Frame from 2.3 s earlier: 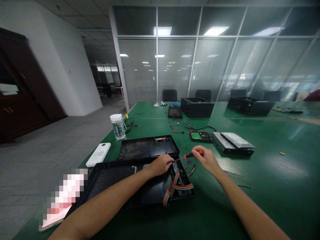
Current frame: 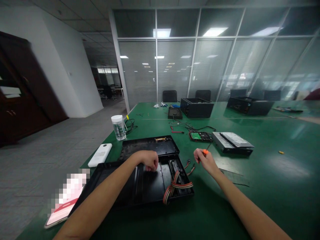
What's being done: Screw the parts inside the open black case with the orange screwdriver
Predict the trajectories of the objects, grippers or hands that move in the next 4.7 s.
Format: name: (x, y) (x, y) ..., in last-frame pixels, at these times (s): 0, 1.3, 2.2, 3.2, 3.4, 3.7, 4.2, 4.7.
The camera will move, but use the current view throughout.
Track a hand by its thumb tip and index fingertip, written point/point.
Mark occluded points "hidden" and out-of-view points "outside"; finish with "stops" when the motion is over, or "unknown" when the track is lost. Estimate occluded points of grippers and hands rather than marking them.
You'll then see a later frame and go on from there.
orange and black screwdriver: (205, 152) hidden (196, 155) (198, 151) (198, 145) (199, 158) (186, 156) (185, 156)
black case panel with striped ribbon cable: (136, 183) hidden (139, 149) stops
black case panel with small gold circuit strip: (149, 147) (138, 176) (141, 184) stops
left hand: (156, 171)/(156, 171) (147, 207)/(147, 204) (165, 165)/(164, 166) (172, 165)/(172, 167) unknown

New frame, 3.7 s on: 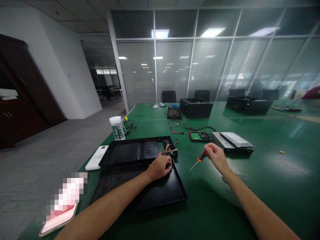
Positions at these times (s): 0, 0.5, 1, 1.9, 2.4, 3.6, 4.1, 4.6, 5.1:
orange and black screwdriver: (199, 160) (186, 158) (185, 158) (171, 156) (171, 156) (194, 233) (191, 202) (197, 170) (201, 150)
black case panel with striped ribbon cable: (138, 151) (138, 151) (138, 151) (138, 151) (138, 151) (139, 153) (141, 150) (139, 188) (140, 186)
black case panel with small gold circuit strip: (140, 187) (140, 187) (140, 187) (140, 187) (140, 187) (140, 193) (148, 182) (148, 150) (147, 150)
left hand: (171, 168)/(172, 164) (171, 168)/(172, 164) (171, 167)/(172, 164) (170, 168)/(170, 165) (170, 168)/(170, 165) (159, 152)/(161, 145) (155, 163)/(154, 159) (155, 222)/(155, 219) (161, 185)/(158, 182)
right hand: (205, 146)/(204, 149) (195, 151)/(194, 152) (194, 151)/(193, 153) (165, 147)/(172, 145) (165, 149)/(177, 148) (196, 227)/(188, 221) (199, 202)/(190, 197) (181, 162)/(180, 158) (201, 151)/(201, 153)

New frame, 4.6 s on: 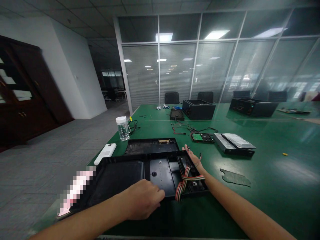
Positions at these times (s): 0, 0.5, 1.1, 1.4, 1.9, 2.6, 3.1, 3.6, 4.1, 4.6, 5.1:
orange and black screwdriver: (197, 166) (201, 148) (185, 155) (184, 155) (186, 155) (195, 149) (196, 149) (189, 154) (181, 150) (179, 150) (179, 148)
left hand: (158, 205)/(158, 202) (163, 177)/(160, 175) (158, 160)/(159, 162) (158, 162)/(157, 164) (171, 157)/(172, 157) (176, 159)/(177, 162) stops
right hand: (182, 159)/(181, 155) (201, 149)/(201, 151) (184, 157)/(185, 160) (183, 157)/(184, 161) (183, 156)/(185, 161) (190, 150)/(192, 154) (204, 143)/(202, 145) (197, 147)/(197, 153) (181, 144)/(182, 143) (176, 141)/(184, 142) (177, 141)/(182, 141)

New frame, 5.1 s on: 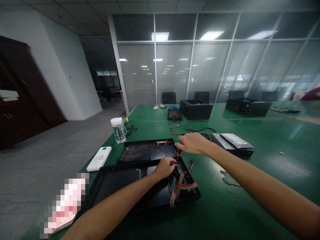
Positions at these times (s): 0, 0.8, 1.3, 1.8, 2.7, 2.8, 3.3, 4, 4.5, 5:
orange and black screwdriver: (179, 153) (222, 148) (203, 220) (213, 216) (190, 169) (194, 166) (201, 157) (200, 157) (200, 157) (199, 148)
black case panel with striped ribbon cable: (141, 186) (141, 186) (141, 187) (150, 190) (143, 155) stops
black case panel with small gold circuit strip: (148, 151) (148, 151) (150, 151) (149, 151) (147, 189) stops
left hand: (175, 165)/(177, 166) (166, 168)/(168, 170) (161, 156)/(155, 158) (156, 160)/(156, 158) (152, 222)/(153, 219) (154, 223)/(152, 217) (173, 173)/(177, 172) (176, 170)/(177, 171) (180, 170)/(178, 172) (180, 170)/(179, 173)
right hand: (177, 144)/(182, 144) (209, 146)/(212, 147) (197, 206)/(196, 204) (211, 209)/(210, 212) (193, 163)/(182, 160) (197, 161)/(188, 160) (200, 156)/(192, 152) (198, 156)/(193, 153) (198, 156)/(193, 152) (200, 156)/(200, 151)

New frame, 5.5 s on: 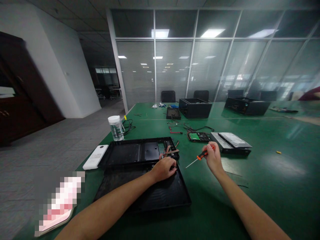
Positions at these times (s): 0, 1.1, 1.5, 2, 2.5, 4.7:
orange and black screwdriver: (199, 158) (184, 161) (186, 160) (180, 156) (182, 157) hidden
black case panel with striped ribbon cable: (138, 152) (138, 152) (138, 152) (138, 152) (138, 152) (140, 186)
left hand: (175, 169)/(175, 168) (175, 170)/(175, 166) (175, 170)/(178, 166) (176, 170)/(177, 166) (176, 170)/(177, 166) (152, 225)/(153, 220)
right hand: (208, 146)/(207, 146) (187, 156)/(189, 156) (190, 154)/(192, 154) (184, 148)/(184, 148) (181, 154)/(184, 150) unknown

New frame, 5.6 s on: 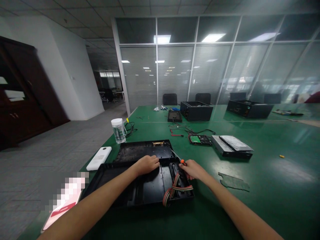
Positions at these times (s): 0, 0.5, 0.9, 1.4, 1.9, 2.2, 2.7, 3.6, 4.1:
orange and black screwdriver: (182, 161) (183, 161) (187, 157) (186, 148) (184, 159) (183, 160) (173, 156) (175, 155) (198, 144)
black case panel with striped ribbon cable: (138, 183) (134, 186) stops
left hand: (156, 166)/(156, 168) (170, 164)/(173, 162) (170, 163)/(171, 164) (168, 165)/(170, 164) (168, 165)/(171, 165) (168, 165)/(171, 165) (168, 165)/(170, 166) (168, 165)/(170, 165) (162, 166)/(163, 167)
right hand: (180, 165)/(185, 175) (179, 163)/(183, 172) (183, 156)/(185, 165) (191, 156)/(191, 152) (193, 152)/(191, 157) (192, 153)/(191, 157) (176, 147)/(177, 148) (174, 146)/(184, 151) (198, 151)/(198, 150)

